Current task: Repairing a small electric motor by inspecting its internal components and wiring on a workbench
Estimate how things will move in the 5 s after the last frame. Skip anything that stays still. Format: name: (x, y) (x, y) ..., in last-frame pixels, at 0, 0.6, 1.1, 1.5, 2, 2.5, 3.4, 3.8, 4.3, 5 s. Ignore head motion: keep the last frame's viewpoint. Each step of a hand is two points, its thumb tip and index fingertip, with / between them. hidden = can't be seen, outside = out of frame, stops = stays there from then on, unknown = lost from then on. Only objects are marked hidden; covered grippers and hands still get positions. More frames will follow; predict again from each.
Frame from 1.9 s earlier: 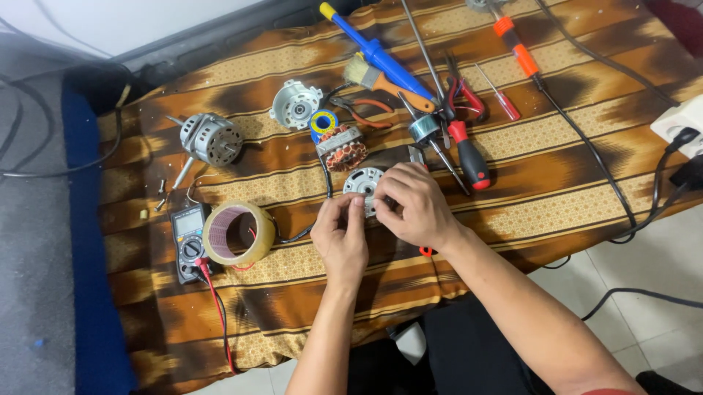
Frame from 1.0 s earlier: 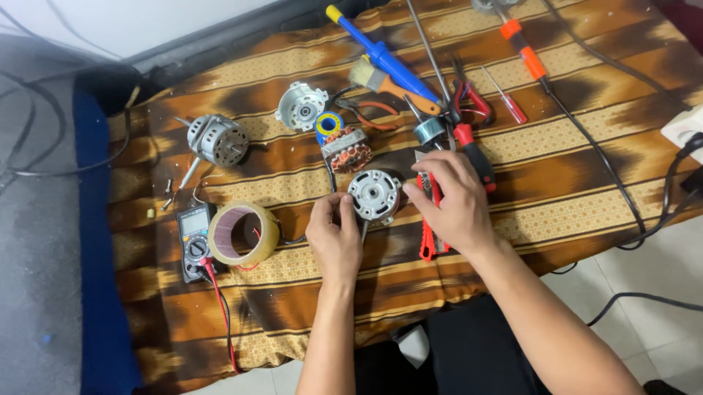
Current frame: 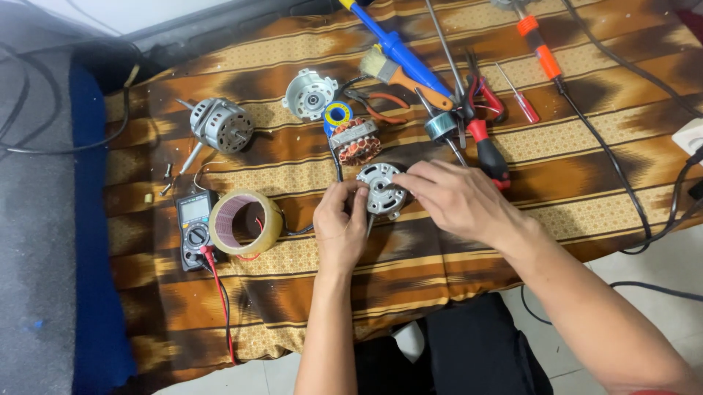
red utility knife: (445, 195) (455, 198) (434, 243) (462, 266) (437, 244) (451, 259) (452, 222) (452, 207) (435, 197) (470, 178)
left hand: (364, 188)/(366, 186) (361, 188)/(370, 187) (357, 187)/(366, 187) (359, 187)/(366, 187) (354, 186)/(362, 188) (360, 186)/(365, 186) (350, 183)/(354, 183) (352, 184)/(356, 184) (358, 184)/(363, 186) (358, 183)/(360, 183)
right hand: (410, 186)/(390, 180) (404, 188)/(400, 176) (377, 192)/(377, 206) (378, 205)/(380, 205) (378, 193)/(372, 204) (375, 197)/(379, 201) (381, 205)/(384, 207) (413, 164)/(428, 123) (410, 183)/(400, 172) (406, 174)/(400, 175)

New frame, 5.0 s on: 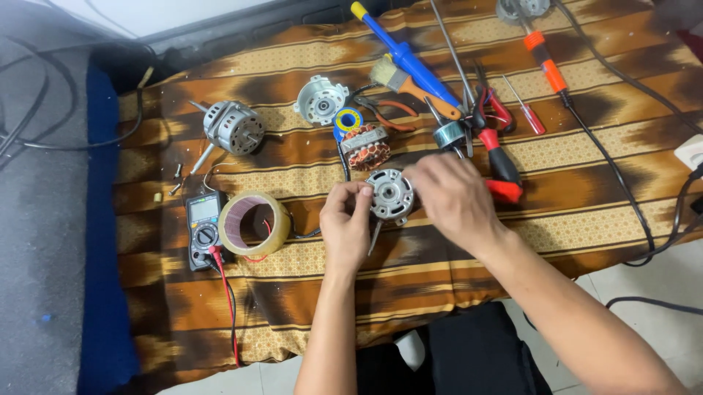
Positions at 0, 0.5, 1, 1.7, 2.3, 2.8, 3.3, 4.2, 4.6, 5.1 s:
red utility knife: (478, 187) (469, 198) stops
blue and yellow solder spool: (348, 123) (348, 123) (348, 123) (348, 123) (350, 121) (361, 113) (364, 129) (374, 123) stops
left hand: (367, 188)/(370, 189) (361, 187)/(364, 183) (345, 188)/(352, 188) (342, 187)/(347, 186) (329, 186)/(334, 186) (329, 186)/(334, 191) (334, 189)/(339, 190) (367, 88)/(374, 93) (359, 83)/(368, 88) (366, 87)/(373, 87)
right hand: (415, 181)/(409, 182) (379, 199)/(375, 211) (377, 210)/(376, 214) (373, 205)/(367, 216) (336, 122)/(358, 104) (348, 114)/(355, 87) (350, 134)/(353, 96) (369, 155)/(373, 146) (378, 146)/(376, 145) (387, 141)/(384, 138)

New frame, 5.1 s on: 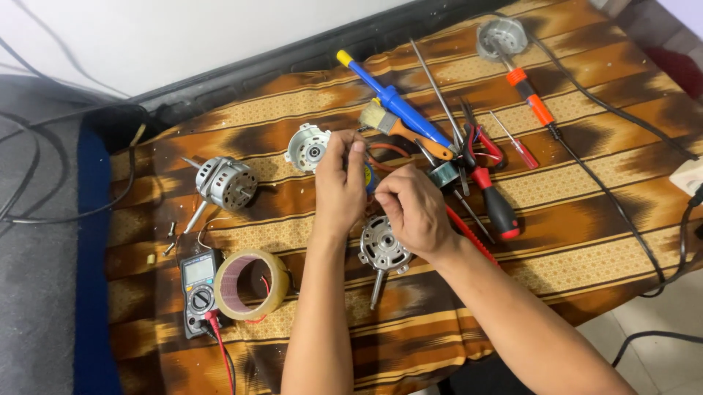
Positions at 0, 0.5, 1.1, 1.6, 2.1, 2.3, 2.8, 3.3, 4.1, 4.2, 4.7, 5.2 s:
orange and black soldering iron: (525, 90) (525, 90) (525, 90) (533, 108) (565, 90) (541, 109) (503, 148) (491, 160) (491, 162) stops
left hand: (356, 143)/(363, 142) (279, 150)/(280, 147) (353, 216)/(346, 224) (325, 231)/(315, 230) (374, 222)/(363, 233) (373, 220)/(365, 233) (367, 212)/(357, 230) stops
right hand: (380, 195)/(378, 191) (564, 112)/(519, 104) (551, 139)/(529, 134) (541, 111)/(520, 121) (585, 108)/(560, 86) (557, 111)/(536, 105) (516, 132)/(487, 130) (502, 144)/(473, 147) (500, 146)/(471, 149) stops

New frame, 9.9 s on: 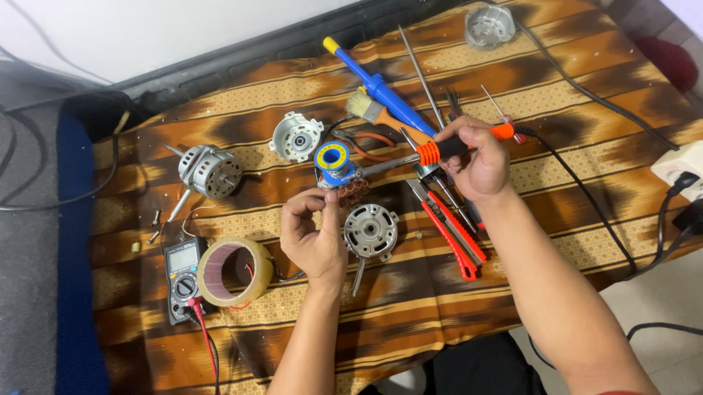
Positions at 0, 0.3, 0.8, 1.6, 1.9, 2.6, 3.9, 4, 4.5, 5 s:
orange and black soldering iron: (450, 147) (451, 146) (452, 146) (527, 104) (547, 69) (515, 77) stops
left hand: (332, 190)/(323, 206) (332, 189)/(324, 206) (331, 191)/(323, 207) (311, 196)/(301, 213) (305, 199)/(297, 215) (330, 201)/(325, 215) (350, 202)/(341, 208) (353, 199)/(349, 197) (351, 199)/(349, 198) (299, 186)/(299, 192)
right hand: (464, 131)/(438, 135) (464, 132)/(437, 134) (463, 132)/(437, 134) (546, 94)/(518, 90) (568, 70)/(545, 74) (513, 76)/(493, 69) (359, 196)/(359, 193) (360, 196)/(359, 194) (367, 192)/(362, 183) (401, 143)/(394, 139)

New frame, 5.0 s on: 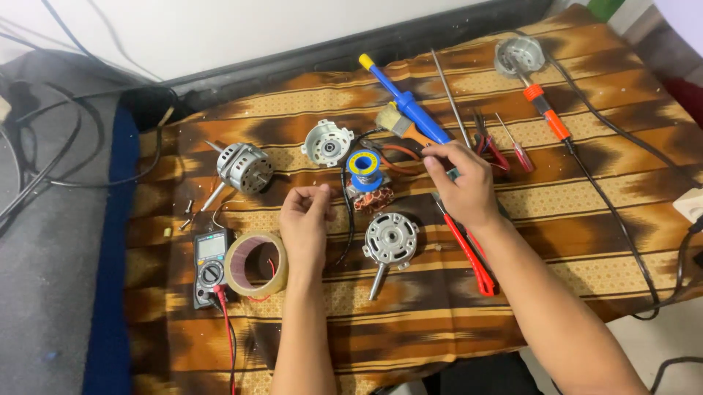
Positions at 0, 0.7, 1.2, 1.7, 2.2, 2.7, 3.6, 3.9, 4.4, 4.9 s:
blue and yellow solder spool: (365, 170) (363, 170) (455, 129) stops
left hand: (326, 188)/(325, 195) (342, 202)/(345, 175) (321, 197)/(317, 168) (342, 192)/(340, 194) (363, 195)/(351, 172) (361, 182)/(356, 174) (365, 192)/(364, 184) (352, 188)/(351, 183) (331, 181)/(325, 176) (331, 184)/(327, 175)
right hand: (428, 155)/(422, 151) (374, 196)/(356, 162) (448, 140)/(454, 123) (437, 145)/(448, 124) (385, 192)/(372, 167) (382, 186)/(379, 163) (391, 181)/(376, 172) (428, 152)/(415, 155) (461, 131)/(449, 153) (485, 123)/(491, 151)

